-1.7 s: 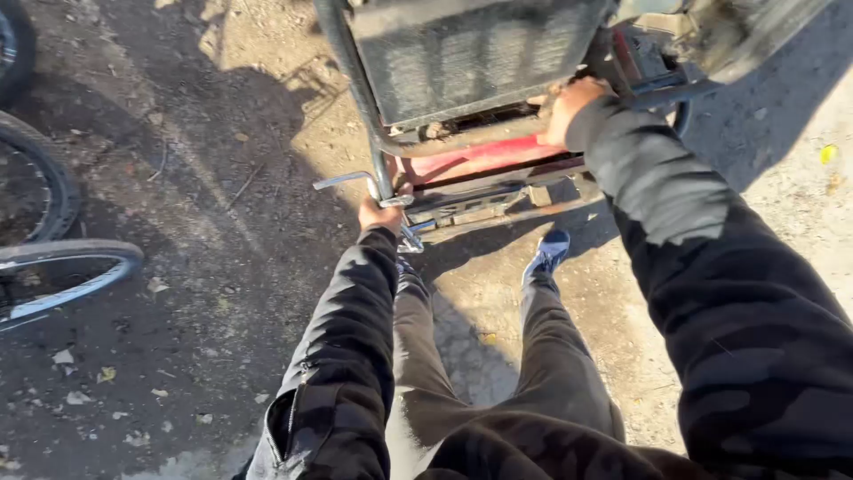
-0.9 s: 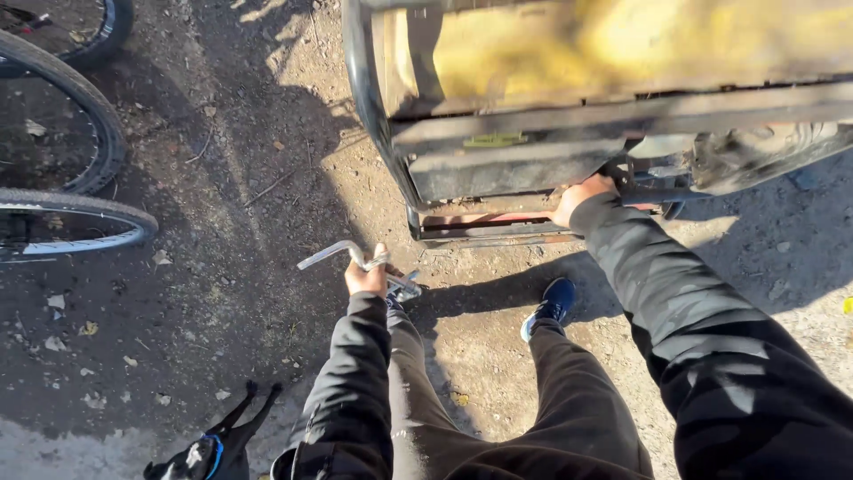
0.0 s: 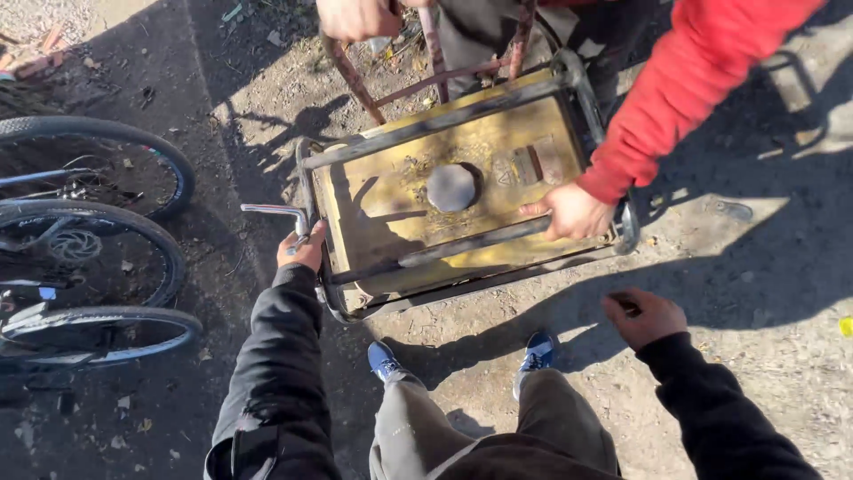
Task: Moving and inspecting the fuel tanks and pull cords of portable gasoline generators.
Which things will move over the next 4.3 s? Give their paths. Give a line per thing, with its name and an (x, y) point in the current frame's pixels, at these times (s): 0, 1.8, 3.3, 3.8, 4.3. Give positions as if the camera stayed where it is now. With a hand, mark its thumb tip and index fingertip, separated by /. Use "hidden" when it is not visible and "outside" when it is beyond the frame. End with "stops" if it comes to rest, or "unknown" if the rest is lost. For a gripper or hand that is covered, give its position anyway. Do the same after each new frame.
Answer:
yellow portable generator: (460, 193) (623, 431) (579, 396) stops
round silver fuel cap: (452, 188) (452, 188) (585, 417) outside outside
right hand: (606, 308)/(613, 301) (480, 472)/outside (584, 429)/(584, 401) outside outside

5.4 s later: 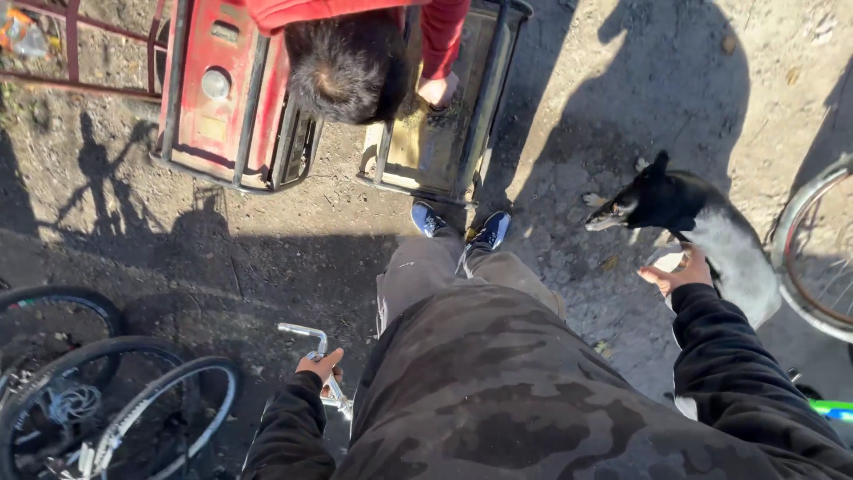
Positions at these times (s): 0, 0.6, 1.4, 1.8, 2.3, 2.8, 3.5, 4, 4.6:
bunch of L-shaped socket wrenches: (323, 360) (429, 336) (573, 323) (677, 242) (725, 243) (803, 262) (741, 273) (744, 231) (732, 220)
round silver fuel cap: (669, 264) (701, 43) outside outside outside outside outside outside outside
left hand: (339, 354)/(337, 369) (439, 324)/(450, 338) (572, 302)/(587, 311) (676, 226)/(695, 230) (723, 225)/(740, 224) (791, 246)/(809, 242) (735, 254)/(747, 255) (738, 213)/(755, 216) (729, 200)/(745, 204)
right hand: (643, 274)/(681, 247) (688, 90)/(700, 38) outside outside outside outside outside outside outside

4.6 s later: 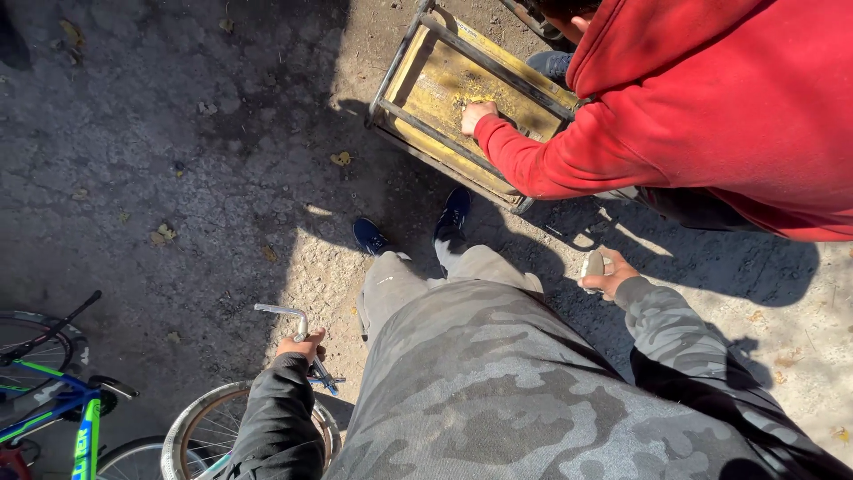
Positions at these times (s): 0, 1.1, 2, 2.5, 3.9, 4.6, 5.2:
bunch of L-shaped socket wrenches: (303, 333) (215, 321) (107, 149) (117, 160) (144, 189) (242, 150) (358, 168)
round silver fuel cap: (592, 269) (522, 263) (434, 307) (425, 308) (448, 311) (437, 206) (382, 166)
left hand: (322, 332)/(316, 343) (238, 314)/(231, 326) (129, 157)/(115, 169) (134, 168)/(121, 177) (164, 201)/(150, 211) (270, 161)/(250, 168) (389, 173)/(380, 165)
right hand: (577, 283)/(600, 253) (507, 276)/(533, 249) (418, 308)/(448, 297) (408, 310)/(440, 300) (433, 315)/(462, 300) (417, 220)/(448, 191) (377, 190)/(388, 141)

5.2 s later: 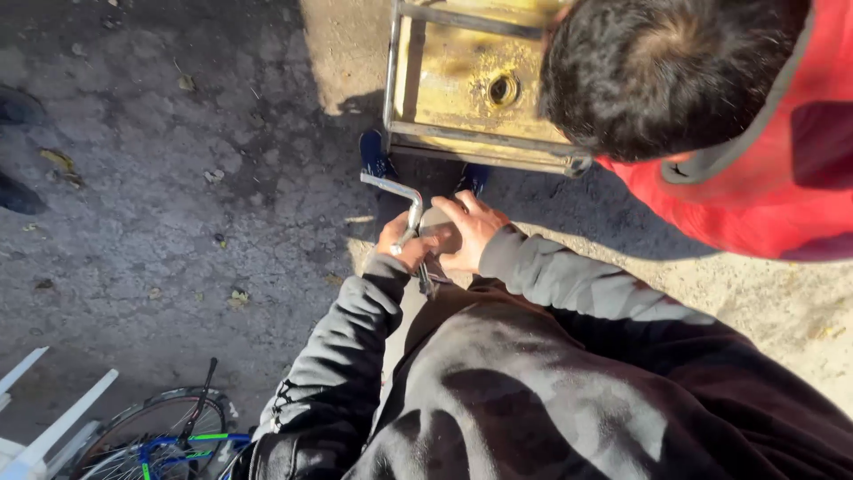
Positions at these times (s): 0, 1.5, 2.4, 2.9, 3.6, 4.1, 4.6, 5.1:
bunch of L-shaped socket wrenches: (411, 227) (439, 70) (428, 98) stops
left hand: (451, 235)/(434, 220) (443, 99)/(430, 72) (506, 107)/(499, 111) (504, 107)/(497, 103) (498, 95)/(502, 75) (520, 95)/(509, 81) (521, 84)/(509, 77) (530, 99)/(513, 79)
right hand: (445, 258)/(435, 198) (536, 99)/(521, 80) (528, 92)/(519, 81) (527, 95)/(513, 88) (528, 101)/(530, 105) (528, 96)/(523, 96) stops

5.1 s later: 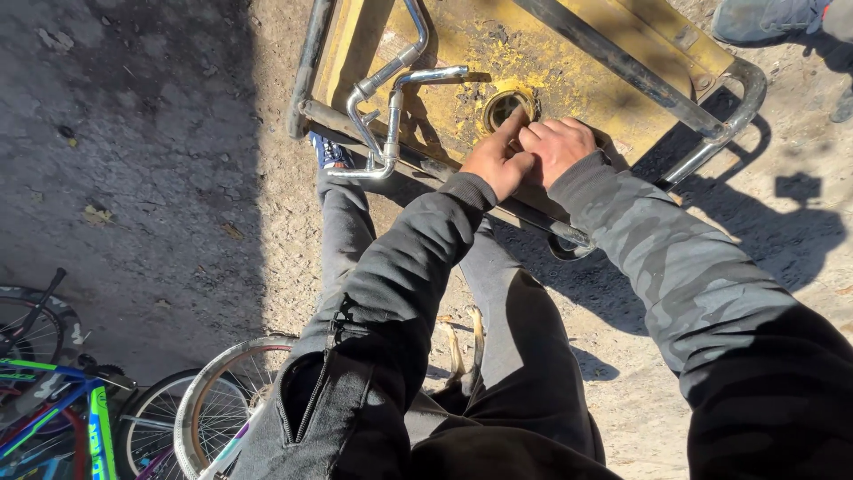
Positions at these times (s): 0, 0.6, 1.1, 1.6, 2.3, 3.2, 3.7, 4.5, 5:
small plastic fuel strainer: (507, 112) (507, 112) (500, 116) (490, 149) (339, 314) (327, 303) (310, 305) (336, 304) (348, 299)
left hand: (530, 157)/(519, 109) (497, 166)/(492, 123) (488, 145)/(494, 126) (477, 155)/(467, 142) (332, 314)/(329, 303) (319, 308)/(315, 301) (306, 307)/(304, 299) (334, 306)/(332, 299) (342, 300)/(337, 293)
right hand: (526, 143)/(530, 143) (521, 131)/(518, 124) (528, 132)/(523, 126) (523, 231)/(530, 193) (437, 332)/(473, 321) (603, 195)/(598, 213) (590, 209)/(591, 228) (577, 222)/(599, 228) (462, 334)/(495, 315)

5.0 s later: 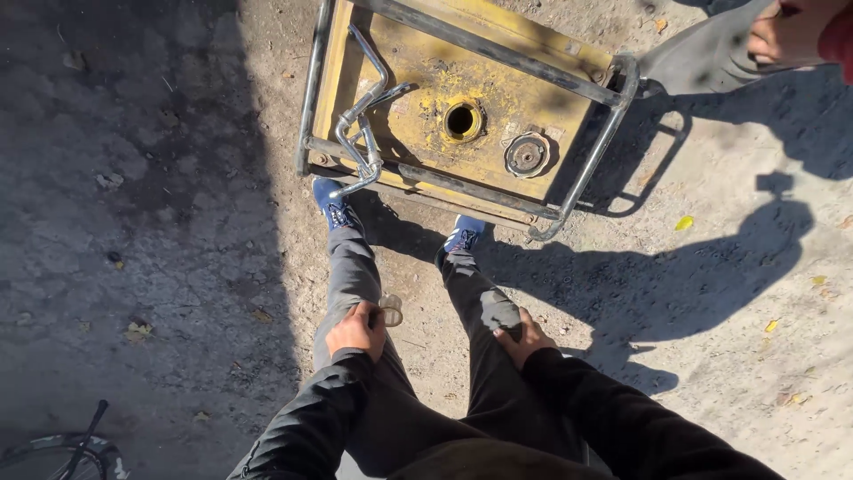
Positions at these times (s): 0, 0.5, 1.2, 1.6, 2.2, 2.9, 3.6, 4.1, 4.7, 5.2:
round silver fuel cap: (528, 155) (528, 155) (528, 155) (528, 155) (528, 155) (528, 155) (535, 158) (503, 181) (468, 125) (464, 128)
small plastic fuel strainer: (388, 312) (459, 201) (459, 129) (460, 125) (452, 126) (465, 126) (465, 126) (465, 126) hidden hidden
left hand: (383, 320)/(377, 316) (446, 208)/(440, 202) (448, 137)/(435, 135) (450, 160)/(460, 141) (448, 152)/(456, 123) (480, 228)/(494, 199) (371, 348)/(362, 328) (362, 342)/(351, 323) (358, 341)/(349, 322) (351, 336)/(343, 319)
right hand: (498, 332)/(523, 311) (468, 356)/(477, 337) (460, 351)/(466, 337) (458, 348)/(466, 333) (454, 348)/(462, 333) (456, 347)/(464, 332) (521, 165)/(552, 134) (508, 173)/(514, 159) (459, 150)/(486, 99) (483, 151)/(455, 113)

